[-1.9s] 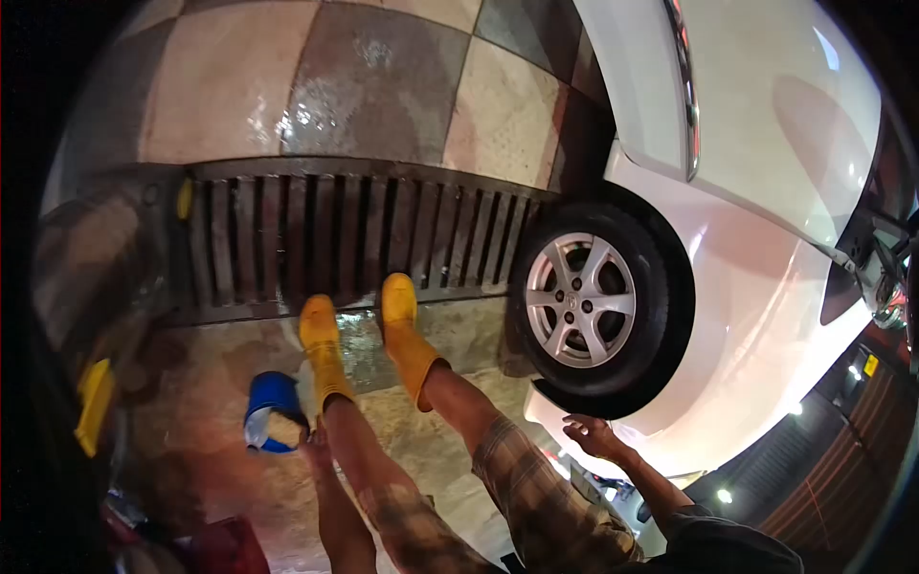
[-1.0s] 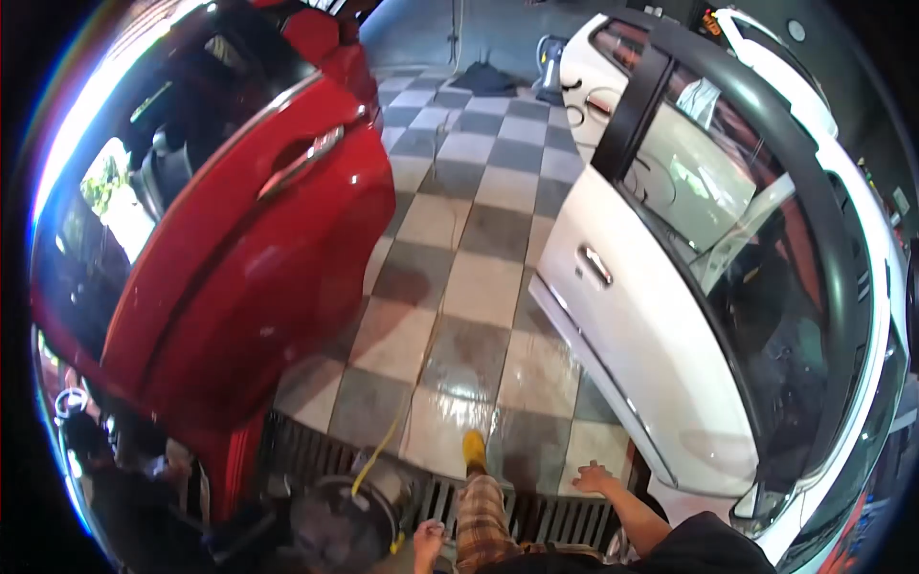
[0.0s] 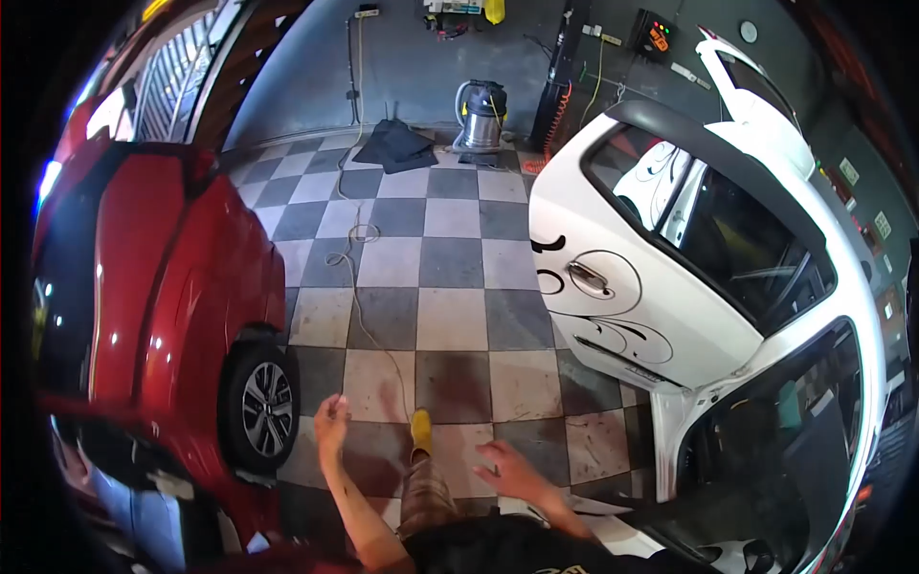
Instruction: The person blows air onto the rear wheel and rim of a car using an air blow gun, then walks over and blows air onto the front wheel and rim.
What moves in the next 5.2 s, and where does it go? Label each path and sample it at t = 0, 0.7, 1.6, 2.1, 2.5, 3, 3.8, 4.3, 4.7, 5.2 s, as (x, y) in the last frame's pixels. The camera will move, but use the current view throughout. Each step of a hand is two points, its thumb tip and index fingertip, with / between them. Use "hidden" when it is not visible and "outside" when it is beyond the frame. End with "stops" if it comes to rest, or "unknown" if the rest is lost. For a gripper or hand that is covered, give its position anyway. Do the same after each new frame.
green air blow gun: hidden (583, 72) (583, 72) (583, 72) (583, 72) (584, 65) (594, 97) (570, 145) (601, 235) (604, 272)
orange coiled air hose: (550, 141) (550, 141) (550, 141) (550, 141) (550, 141) (565, 146) (577, 158) (524, 208) (547, 232) (550, 229)
left hand: (345, 400)/(339, 396) (391, 231)/(392, 241) (469, 123)/(467, 124) (564, 94)/(562, 99) (592, 76)/(588, 77) (588, 66)/(583, 68) (595, 91)/(595, 93) (573, 131)/(577, 138) (569, 183)/(577, 187) (559, 186)/(568, 188)
right hand: (475, 473)/(477, 452) (513, 381)/(517, 392) (529, 192)/(525, 203) (560, 181)/(557, 189) (591, 175)/(592, 178) (605, 136)/(608, 141) (593, 103)/(596, 106) (574, 144)/(571, 149) (603, 229)/(597, 233) (605, 261)/(594, 263)

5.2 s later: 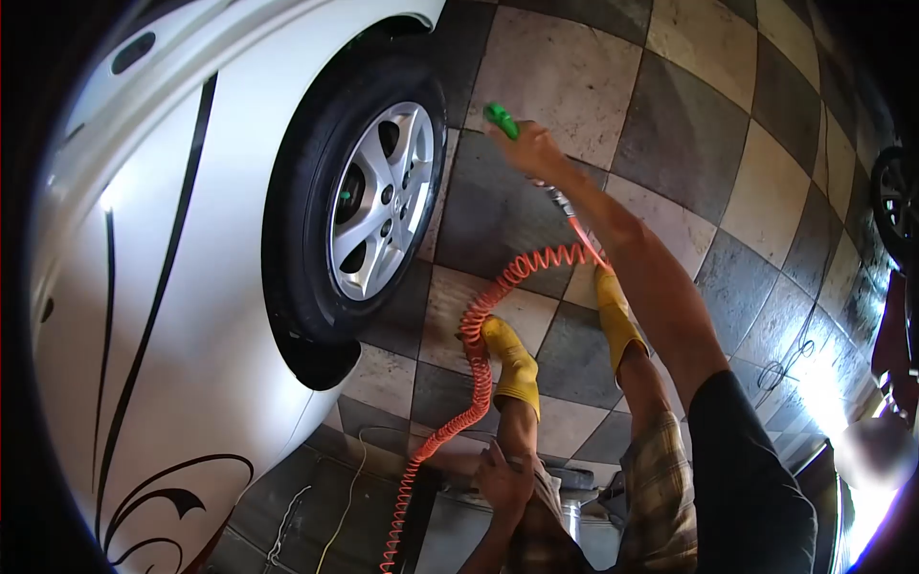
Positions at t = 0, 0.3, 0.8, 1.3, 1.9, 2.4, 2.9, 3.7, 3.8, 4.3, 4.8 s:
green air blow gun: (501, 119) (479, 141) (463, 185) (457, 244) (437, 333) (437, 301) (449, 260) (441, 274) (440, 284) (456, 230) (477, 242)
orange coiled air hose: (475, 333) (466, 339) (465, 363) (458, 369) (450, 383) (448, 387) (467, 378) (455, 381) (458, 381) (459, 376) (444, 381)
left hand: (529, 454)/(490, 441) (518, 457)/(483, 444) (513, 460)/(480, 444) (511, 461)/(481, 446) (513, 460)/(482, 446) stops
right hand: (479, 157)/(508, 171) (456, 162)/(493, 159) (449, 200)/(480, 207) (440, 267)/(475, 273) (435, 349)/(463, 333) (422, 317)/(443, 309) (444, 283)/(471, 268) (426, 307)/(452, 298) (438, 310)/(458, 299) (443, 244)/(478, 236) (469, 267)/(472, 242)

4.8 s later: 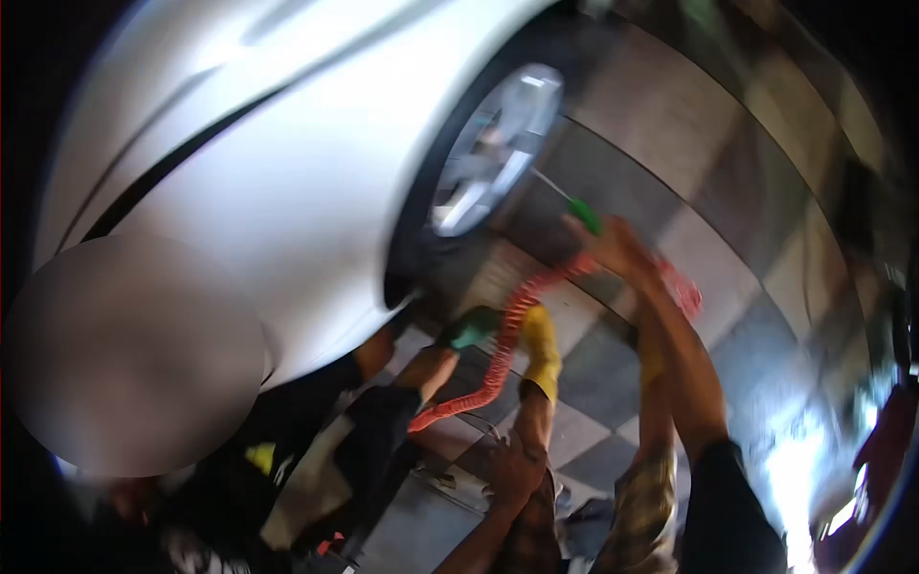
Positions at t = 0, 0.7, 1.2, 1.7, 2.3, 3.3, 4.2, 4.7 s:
green air blow gun: (584, 215) (737, 261) (700, 239) (759, 293) (724, 506) hidden (554, 541) (579, 254)
orange coiled air hose: (507, 342) (614, 261) (513, 283) (627, 293) (649, 479) (452, 514) (421, 546) (485, 422)
left hand: (541, 447)/(510, 432) (549, 420)/(522, 406) (538, 425)/(505, 415) (525, 483)/(498, 461) (592, 527)/(580, 514) (438, 555)/(433, 546) (474, 531)/(467, 512) (513, 464)/(478, 450)
right hand: (573, 235)/(576, 215) (683, 229)/(687, 236) (682, 230)/(681, 249) (720, 309)/(726, 303) (727, 503)/(708, 503) (645, 550)/(636, 548) (529, 551)/(544, 525) (562, 248)/(589, 278)

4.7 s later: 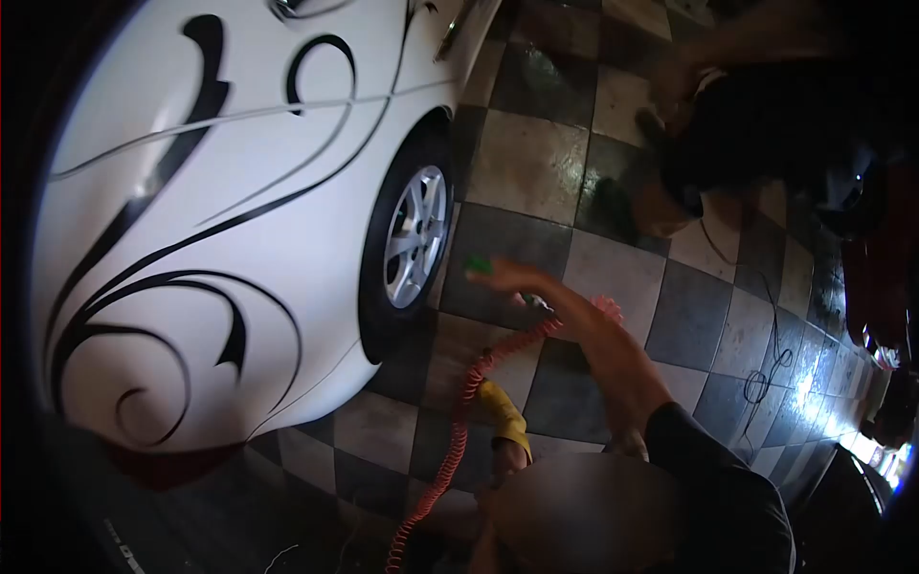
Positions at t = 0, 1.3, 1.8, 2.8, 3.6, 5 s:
green air blow gun: (481, 267) (460, 276) (459, 276) (468, 235) (467, 202) (478, 223)
orange coiled air hose: (462, 413) (454, 378) (456, 379) (463, 366) (461, 361) (465, 354)
left hand: (513, 475)/(480, 481) (506, 462)/(475, 460) (508, 465)/(477, 462) (512, 467)/(481, 466) (512, 471)/(479, 468) (508, 465)/(471, 462)
right hand: (468, 266)/(496, 282) (455, 271)/(477, 277) (452, 291)/(473, 295) (459, 233)/(473, 232) (466, 217)/(476, 210) (468, 241)/(475, 233)

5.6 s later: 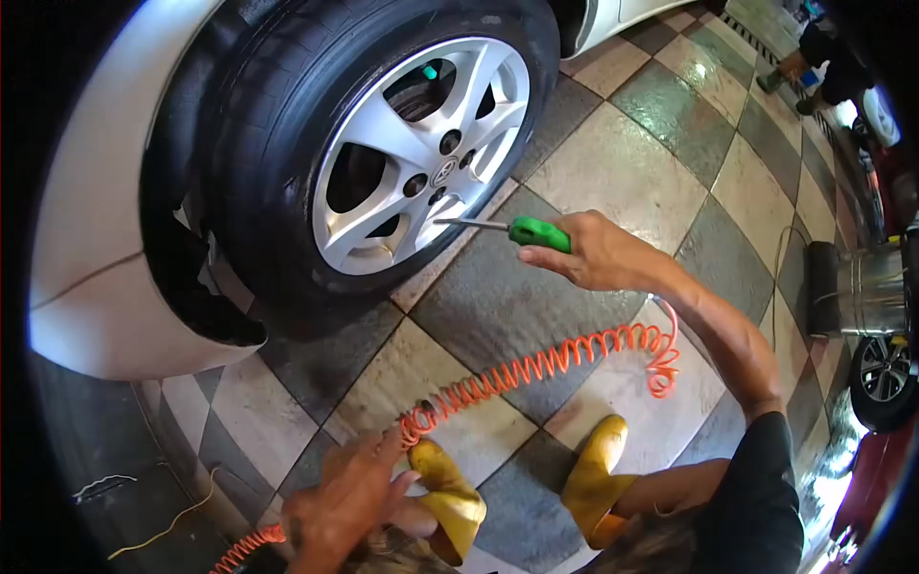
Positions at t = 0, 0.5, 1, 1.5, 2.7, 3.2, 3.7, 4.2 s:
green air blow gun: (540, 234) (556, 214) (511, 235) (462, 281) (546, 213) (547, 195) (513, 232) (440, 269)
orange coiled air hose: (481, 387) (471, 401) (447, 411) (431, 431) (472, 405) (472, 403) (459, 410) (437, 438)
left hand: (419, 483)/(402, 429) (377, 525)/(357, 482) (388, 542)/(354, 489) (395, 549)/(357, 500) (399, 551)/(368, 502) stops
right hand: (528, 255)/(538, 241) (543, 226)/(552, 218) (499, 248)/(517, 237) (453, 291)/(468, 272) (539, 220)/(560, 219) (533, 211)/(564, 204) (507, 251)/(547, 251) (437, 301)/(467, 274)

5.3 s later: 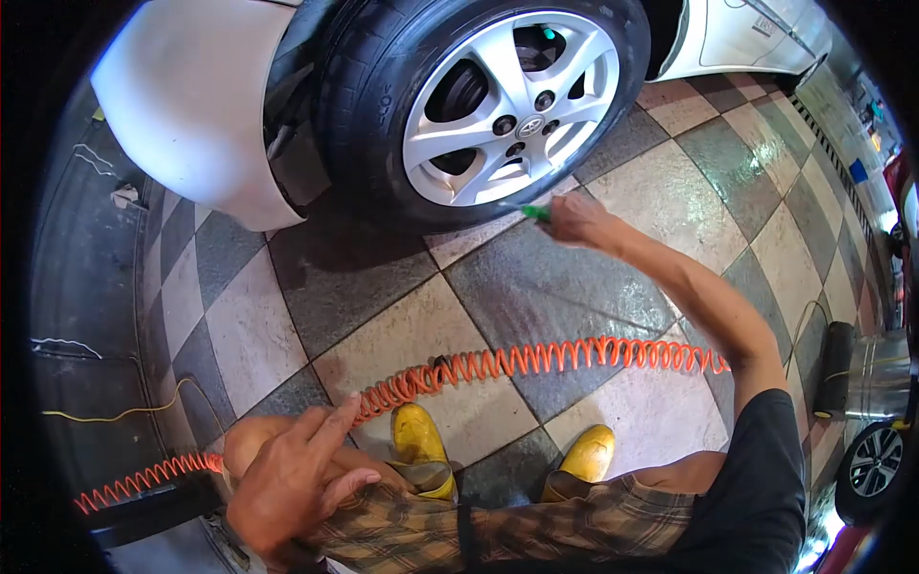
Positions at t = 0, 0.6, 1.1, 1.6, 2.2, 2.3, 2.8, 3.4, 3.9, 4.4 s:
green air blow gun: (537, 212) (464, 191) (574, 65) (549, 100) (678, 120) (665, 117) (651, 96) (648, 95) (614, 84) (652, 78)
orange coiled air hose: (442, 372) (442, 369) (448, 366) (558, 353) (546, 353) (558, 350) (564, 352) (565, 354) (572, 356) (560, 356)
left hand: (374, 481)/(352, 399) (377, 471)/(359, 389) (377, 467)/(356, 384) (376, 454)/(368, 388) (373, 456)/(372, 390) (374, 458)/(367, 392) (371, 457)/(367, 393) (364, 453)/(371, 388) (376, 458)/(371, 394) (371, 461)/(364, 408)
right hand: (536, 222)/(560, 218) (459, 206)/(481, 200) (539, 72)/(552, 91) (536, 110)/(551, 106) (668, 118)/(682, 132) (655, 118)/(668, 130) (644, 101)/(661, 113) (640, 100)/(658, 111) (608, 92)/(630, 94) (638, 78)/(646, 95)

